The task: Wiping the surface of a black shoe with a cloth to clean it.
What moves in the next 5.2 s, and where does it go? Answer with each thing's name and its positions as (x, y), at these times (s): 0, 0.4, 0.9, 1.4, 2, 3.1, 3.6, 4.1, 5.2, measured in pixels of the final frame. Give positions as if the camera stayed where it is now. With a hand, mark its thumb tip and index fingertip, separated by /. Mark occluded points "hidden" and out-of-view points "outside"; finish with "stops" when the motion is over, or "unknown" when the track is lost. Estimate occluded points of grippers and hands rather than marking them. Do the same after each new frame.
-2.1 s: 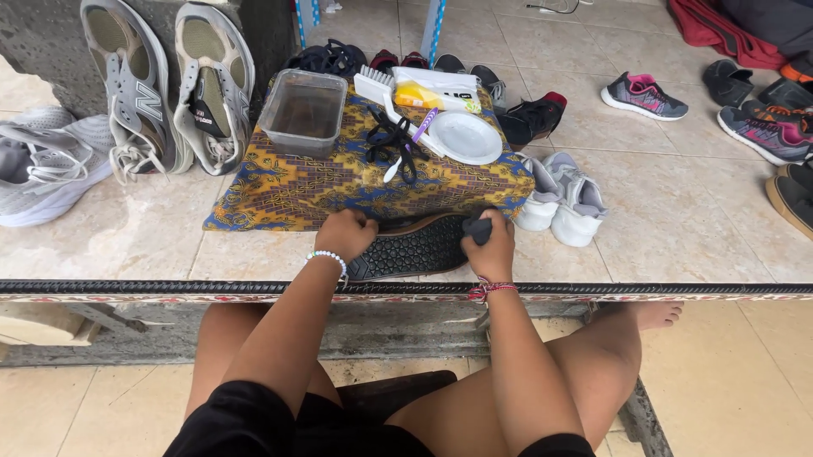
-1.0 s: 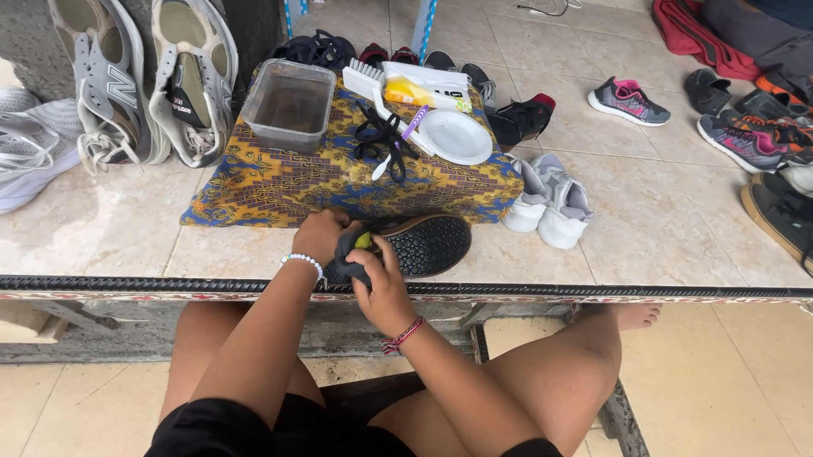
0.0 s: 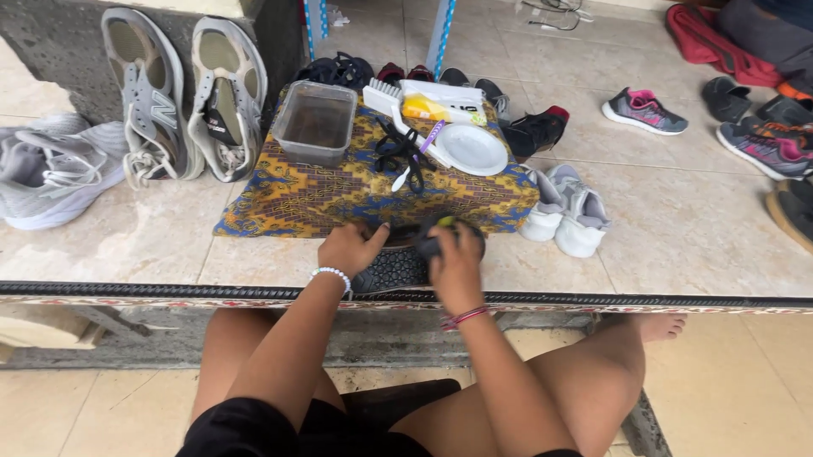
dark gray and yellow cleaning cloth: (438, 236) (411, 259) (465, 231) (417, 247) (452, 242) (456, 240) (443, 240) (385, 256) (372, 260)
left hand: (387, 228)/(373, 247) (379, 235)/(370, 244) (378, 240)/(371, 250) (375, 240)/(371, 252) (374, 240)/(366, 256) (372, 242)/(366, 254) (368, 242)/(366, 252) (369, 240)/(368, 247) (361, 233)/(361, 231)
right hand: (437, 259)/(432, 233) (416, 286)/(402, 266) (464, 242)/(471, 217) (417, 264)/(414, 237) (433, 254)/(455, 228) (463, 257)/(449, 230) (448, 259)/(433, 238) (393, 282)/(364, 282) (363, 303)/(358, 279)

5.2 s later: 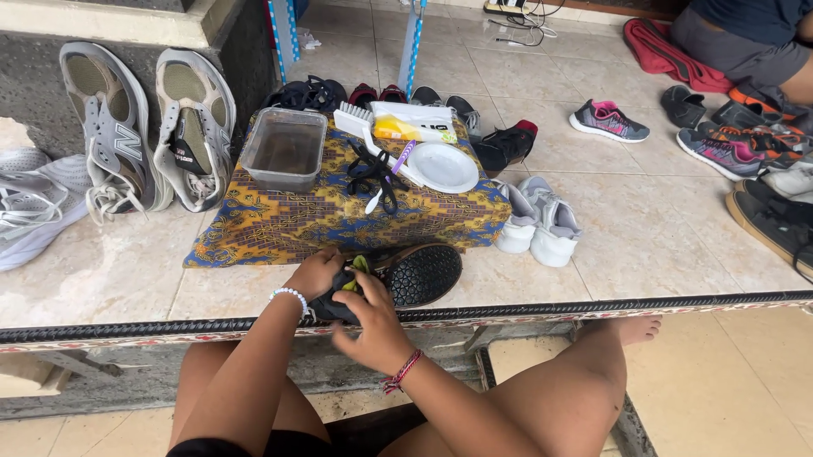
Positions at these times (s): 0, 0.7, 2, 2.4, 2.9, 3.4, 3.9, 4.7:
black shoe with brown-edged sole: (391, 281) (386, 282) (380, 281) (379, 285) (381, 284) (380, 281) (381, 285) (374, 282)
dark gray and yellow cleaning cloth: (349, 282) (449, 257) (436, 258) (408, 281) (448, 262) (391, 276) (430, 260) (419, 264)
left hand: (338, 254)/(339, 251) (336, 261)/(344, 271) (347, 258)/(346, 272) (368, 270)/(343, 275) (361, 264)/(339, 276) (355, 265)/(343, 276) stops
right hand: (342, 326)/(336, 302) (448, 271)/(450, 255) (436, 271)/(433, 253) (405, 295)/(398, 275) (448, 271)/(448, 254) (392, 295)/(383, 276) (424, 272)/(423, 253) (414, 277)/(405, 260)

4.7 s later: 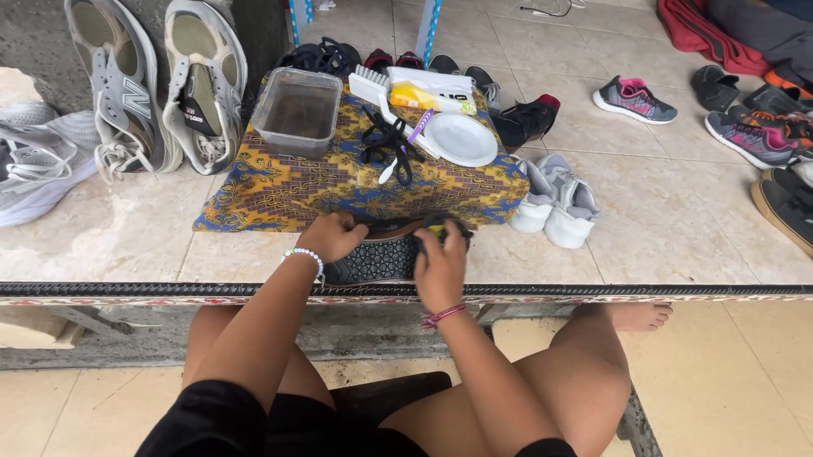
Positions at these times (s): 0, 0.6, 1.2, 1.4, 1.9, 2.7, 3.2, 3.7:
black shoe with brown-edged sole: (385, 254) (389, 254) (394, 252) (395, 251) (391, 252) (393, 239) (410, 239) (412, 223)
dark gray and yellow cleaning cloth: (432, 237) (448, 227) (399, 256) (380, 265) (444, 240) (487, 230) (422, 277) (450, 252)
left hand: (365, 232)/(355, 242) (360, 233)/(354, 242) (363, 235)/(354, 238) (361, 234)/(354, 237) (360, 232)/(353, 238) (368, 243)/(359, 233) (385, 252)/(378, 238) (383, 257)/(358, 209)
right hand: (426, 251)/(418, 233) (448, 244)/(437, 228) (398, 278)/(385, 260) (379, 281)/(370, 280) (438, 257)/(433, 238) (493, 226)/(511, 217) (429, 249)/(434, 242) (459, 250)/(470, 237)

